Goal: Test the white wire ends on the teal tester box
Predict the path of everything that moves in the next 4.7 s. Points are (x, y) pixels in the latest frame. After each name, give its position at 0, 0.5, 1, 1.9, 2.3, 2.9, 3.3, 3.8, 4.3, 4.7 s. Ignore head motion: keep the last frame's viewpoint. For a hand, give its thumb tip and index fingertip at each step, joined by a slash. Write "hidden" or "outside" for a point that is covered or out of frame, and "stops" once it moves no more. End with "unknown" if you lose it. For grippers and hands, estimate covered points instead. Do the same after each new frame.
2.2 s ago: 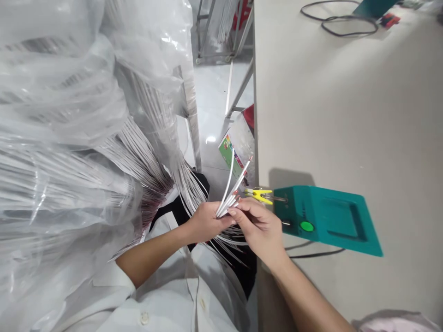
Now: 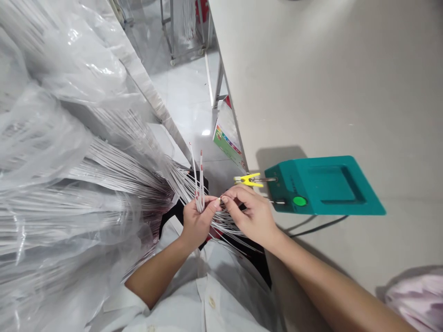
left hand: (218, 201)/(220, 206) (217, 202)/(217, 205) (219, 205)/(217, 206) (217, 203)/(216, 206) (218, 205)/(217, 212) (220, 202)/(219, 206) (221, 200)/(222, 205) (217, 202)/(220, 203) (221, 209)/(223, 211) (218, 198)/(218, 192)
right hand: (226, 199)/(225, 205) (224, 200)/(224, 206) (222, 201)/(220, 203) (222, 200)/(222, 205) (222, 205)/(218, 200) (222, 200)/(219, 203) (224, 198)/(221, 200) (229, 205)/(223, 207) (226, 205)/(220, 207) (235, 202)/(235, 205)

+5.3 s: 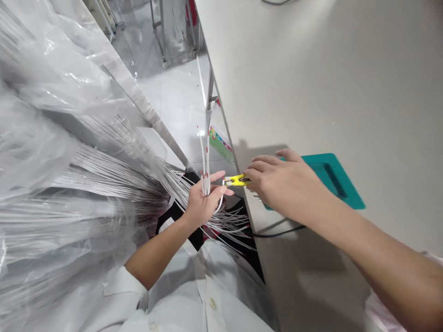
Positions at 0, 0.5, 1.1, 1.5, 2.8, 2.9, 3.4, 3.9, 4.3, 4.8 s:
bunch of white wires: (206, 186) (211, 187) (200, 192) (193, 199) (197, 206) (188, 201) (187, 200) (196, 206) (193, 207) (193, 209)
left hand: (227, 186)/(224, 173) (227, 188)/(225, 175) (217, 191)/(213, 179) (215, 201)/(216, 205) (211, 207)/(222, 220) (197, 196)/(211, 200) (208, 201)/(209, 197) (212, 207)/(215, 209) (210, 205)/(212, 210) (212, 212)/(212, 216)
right hand: (253, 178)/(252, 183) (248, 182)/(246, 174) (236, 193)/(234, 176) (218, 202)/(214, 198) (218, 201)/(218, 208) (220, 200)/(219, 206) (209, 214)/(202, 215) (217, 205)/(216, 207) (217, 203)/(218, 209) (217, 211)/(213, 213)

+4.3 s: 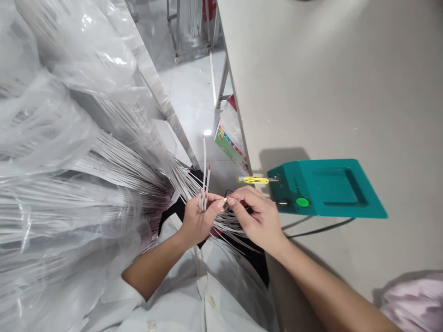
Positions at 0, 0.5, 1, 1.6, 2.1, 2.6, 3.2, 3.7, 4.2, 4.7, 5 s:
bunch of white wires: (204, 201) (205, 203) (204, 200) (205, 203) (204, 202) (208, 205) (206, 204) (211, 186) (217, 181) (220, 184) (220, 186)
left hand: (223, 200)/(224, 206) (225, 207)/(224, 212) (225, 204)/(226, 209) (224, 204)/(224, 209) (223, 203)/(224, 208) (221, 207)/(221, 205) (225, 208)/(222, 198) (230, 187)/(229, 175) (237, 180)/(235, 169) (242, 182)/(237, 172) (240, 183)/(237, 173)
right hand: (230, 199)/(230, 205) (230, 207)/(226, 208) (230, 204)/(226, 205) (235, 205)/(228, 205) (232, 201)/(225, 199) (229, 206)/(230, 214) (230, 207)/(227, 211) (268, 182)/(260, 174) (264, 176)/(269, 182) (263, 178)/(266, 182) (258, 180)/(255, 168)

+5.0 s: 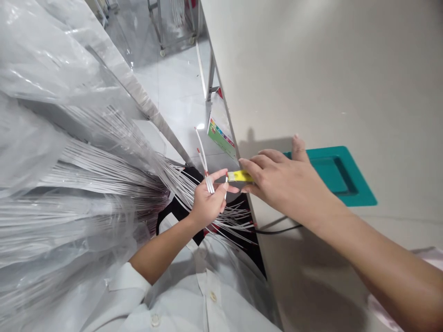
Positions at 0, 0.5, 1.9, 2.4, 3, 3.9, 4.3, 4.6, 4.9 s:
bunch of white wires: (210, 185) (201, 189) (207, 185) (208, 184) (186, 198) (190, 210) (196, 205) (175, 196) (187, 197)
left hand: (228, 182)/(226, 170) (221, 186)/(218, 174) (226, 184)/(226, 166) (228, 181)/(226, 167) (209, 200)/(210, 201) (206, 211)/(212, 216) (204, 204)/(215, 197) (184, 190)/(195, 186) (204, 194)/(208, 191)
right hand: (247, 177)/(243, 164) (238, 184)/(240, 165) (251, 176)/(255, 176) (246, 179)/(243, 164) (219, 202)/(211, 197) (210, 202)/(206, 203) (216, 191)/(222, 207) (219, 193)/(216, 201) (205, 208)/(202, 214)

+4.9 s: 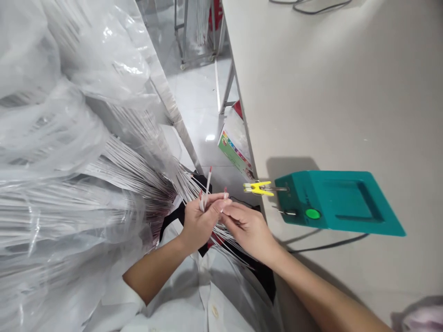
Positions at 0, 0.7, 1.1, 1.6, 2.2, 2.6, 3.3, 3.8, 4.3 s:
bunch of white wires: (204, 201) (208, 209) (209, 210) (204, 206) (205, 210) (203, 207) (207, 211) (199, 206) (208, 213)
left hand: (225, 200)/(227, 198) (225, 212)/(227, 211) (225, 211)/(228, 213) (225, 209)/(223, 216) (225, 216)/(223, 225) (224, 214)/(225, 222) (227, 213)/(227, 215) (218, 205)/(218, 207) (228, 217)/(228, 218)
right hand: (221, 214)/(217, 220) (231, 213)/(229, 209) (231, 207)/(231, 213) (233, 209)/(227, 210) (232, 216)/(227, 219) (229, 213)/(226, 214) (237, 213)/(229, 211) (240, 209)/(229, 207) (235, 214)/(227, 213)

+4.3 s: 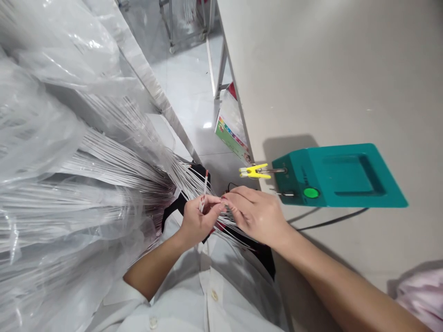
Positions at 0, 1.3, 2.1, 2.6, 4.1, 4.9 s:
bunch of white wires: (203, 202) (204, 186) (223, 178) (219, 180) (196, 191) (190, 189)
left hand: (223, 204)/(224, 206) (225, 186)/(222, 171) (242, 179)/(241, 163) (238, 180)/(237, 164) (217, 189)/(220, 185) (202, 178)/(213, 180)
right hand: (230, 201)/(222, 201) (259, 182)/(255, 168) (272, 168)/(272, 179) (257, 177)/(254, 156) (243, 189)/(235, 185) (227, 194)/(227, 197)

